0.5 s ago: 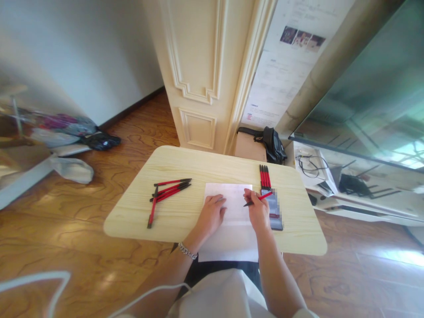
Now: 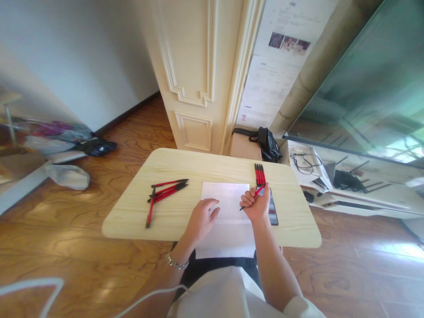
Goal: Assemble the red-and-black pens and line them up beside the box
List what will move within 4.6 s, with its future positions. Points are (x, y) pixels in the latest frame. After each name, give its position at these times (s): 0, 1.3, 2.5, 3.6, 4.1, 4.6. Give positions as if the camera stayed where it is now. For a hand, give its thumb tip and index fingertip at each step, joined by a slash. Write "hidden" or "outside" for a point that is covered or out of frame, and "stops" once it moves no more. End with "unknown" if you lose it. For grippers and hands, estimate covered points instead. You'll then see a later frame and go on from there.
red-and-black pen: (253, 196) (238, 203) (265, 175) stops
red-and-black pen (red barrel): (150, 208) (150, 208) (150, 208) (151, 205) (154, 203) (222, 211)
left hand: (218, 209)/(220, 202) (238, 201)/(238, 204) (224, 212)/(227, 207) (158, 214)/(157, 213) (156, 212)/(154, 214) (223, 221)/(220, 223)
right hand: (268, 185)/(256, 196) (243, 213)/(240, 211) (267, 179)/(266, 180) (232, 213)/(231, 208) stops

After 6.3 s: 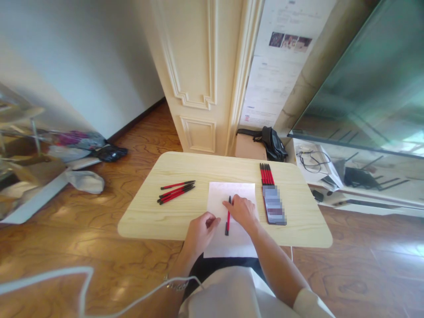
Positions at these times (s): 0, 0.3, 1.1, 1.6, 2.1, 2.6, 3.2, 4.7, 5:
red-and-black pen (red barrel): (229, 216) (233, 216) (230, 212) (230, 222) (230, 224) (230, 223) (229, 223) (213, 235) (214, 233)
left hand: (219, 219)/(218, 224) (220, 217)/(220, 221) (236, 213)/(234, 218) (233, 214)/(237, 219) (234, 215)/(237, 215) (234, 214)/(237, 216) (233, 213)/(235, 213) (217, 219)/(221, 216) (219, 216)/(222, 215)
right hand: (227, 202)/(234, 205) (228, 202)/(233, 206) (234, 197)/(230, 200) (236, 197)/(229, 199) (234, 199)/(232, 201) (237, 197)/(230, 199) (233, 201)/(231, 200) (223, 204)/(224, 206) (227, 198)/(225, 201)

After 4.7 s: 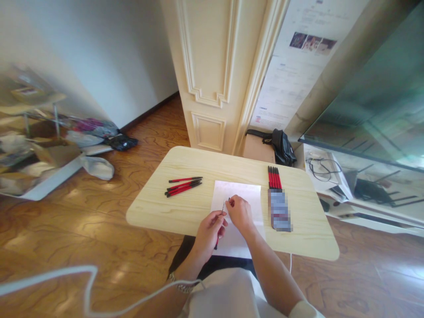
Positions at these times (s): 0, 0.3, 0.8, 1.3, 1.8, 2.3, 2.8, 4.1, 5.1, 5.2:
red-and-black pen (red barrel): (219, 232) (220, 231) (225, 231) (222, 230) (227, 230) (230, 230) (226, 233) (235, 233) (239, 231) (244, 227)
thin pen ink refill: (223, 208) (224, 206) (232, 210) (227, 207) (233, 207) (248, 195) (239, 202) (242, 206) stops
left hand: (223, 217)/(226, 215) (225, 215)/(228, 213) (232, 218)/(234, 218) (227, 217)/(230, 216) (233, 216)/(235, 215) (237, 220)/(239, 220) (232, 219)/(235, 214) (240, 220)/(233, 220) (242, 218)/(238, 220) (244, 219)/(240, 222)
right hand: (229, 203)/(229, 205) (234, 198)/(231, 200) (241, 194)/(238, 197) (235, 205)/(236, 210) (238, 208)/(235, 210) (249, 192)/(246, 195) (238, 203)/(238, 205) (245, 204)/(243, 202) (242, 215)/(239, 213) (246, 212)/(243, 210)

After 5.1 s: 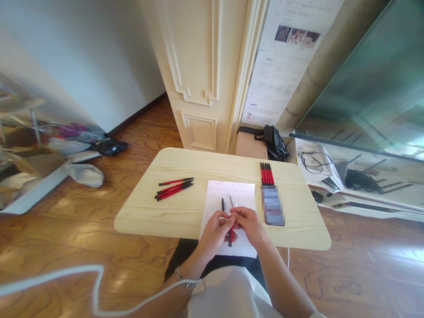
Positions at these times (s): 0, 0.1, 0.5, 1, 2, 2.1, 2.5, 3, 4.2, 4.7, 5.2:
red-and-black pen (red barrel): (231, 231) (236, 225) (242, 211) (243, 210) (242, 210) (242, 210) (242, 211) (248, 210) (220, 217) (223, 217) (223, 220)
left hand: (233, 217)/(230, 220) (235, 218)/(232, 221) (234, 221)/(231, 225) (220, 222)/(219, 223) (220, 223)/(218, 222) (222, 223)/(220, 222) (225, 225)/(223, 223) (229, 222)/(229, 221) (225, 215)/(227, 215) (227, 216)/(230, 211) (228, 217)/(232, 214)
right hand: (234, 214)/(231, 212) (238, 210)/(235, 209) (245, 197)/(244, 197) (249, 199)/(246, 199) (249, 201)/(248, 203) (247, 199)/(247, 202) (242, 198)/(246, 202) (244, 198)/(247, 200) (239, 204)/(235, 205) (237, 204)/(232, 203) (234, 209)/(228, 209)

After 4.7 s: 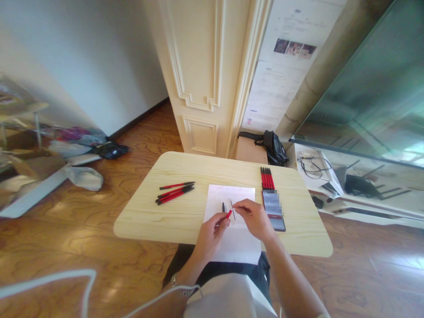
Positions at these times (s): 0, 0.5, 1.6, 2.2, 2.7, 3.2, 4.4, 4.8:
thin pen ink refill: (233, 210) (233, 210) (232, 201) (239, 198) (234, 205) (231, 207) (235, 211) (236, 211)
left hand: (228, 221)/(231, 216) (229, 222)/(233, 219) (223, 219)/(226, 216) (228, 221)/(231, 219) (228, 222)/(230, 220) (226, 224)/(228, 222) (229, 230)/(230, 229) (229, 231)/(231, 230)
right hand: (239, 208)/(234, 207) (236, 213)/(229, 214) (237, 202)/(235, 204) (243, 193)/(241, 193) (234, 206)/(231, 210) (231, 211)/(229, 211) (243, 198)/(240, 198) (244, 199)/(241, 199)

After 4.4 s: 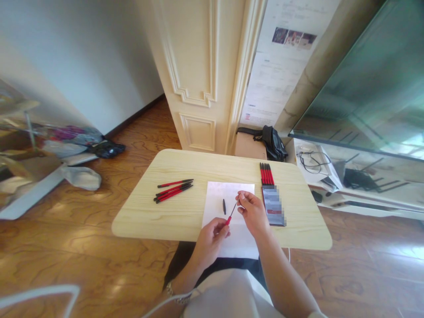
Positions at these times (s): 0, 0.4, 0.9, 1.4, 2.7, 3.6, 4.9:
black pen tip section: (224, 207) (224, 207) (224, 207) (224, 207) (239, 195) (241, 196) (237, 207)
right hand: (242, 195)/(239, 195) (243, 196)/(240, 195) (240, 198)/(238, 196) (238, 201)/(237, 199) (244, 190)/(243, 189) (246, 191)/(245, 190) (234, 206)/(238, 213)

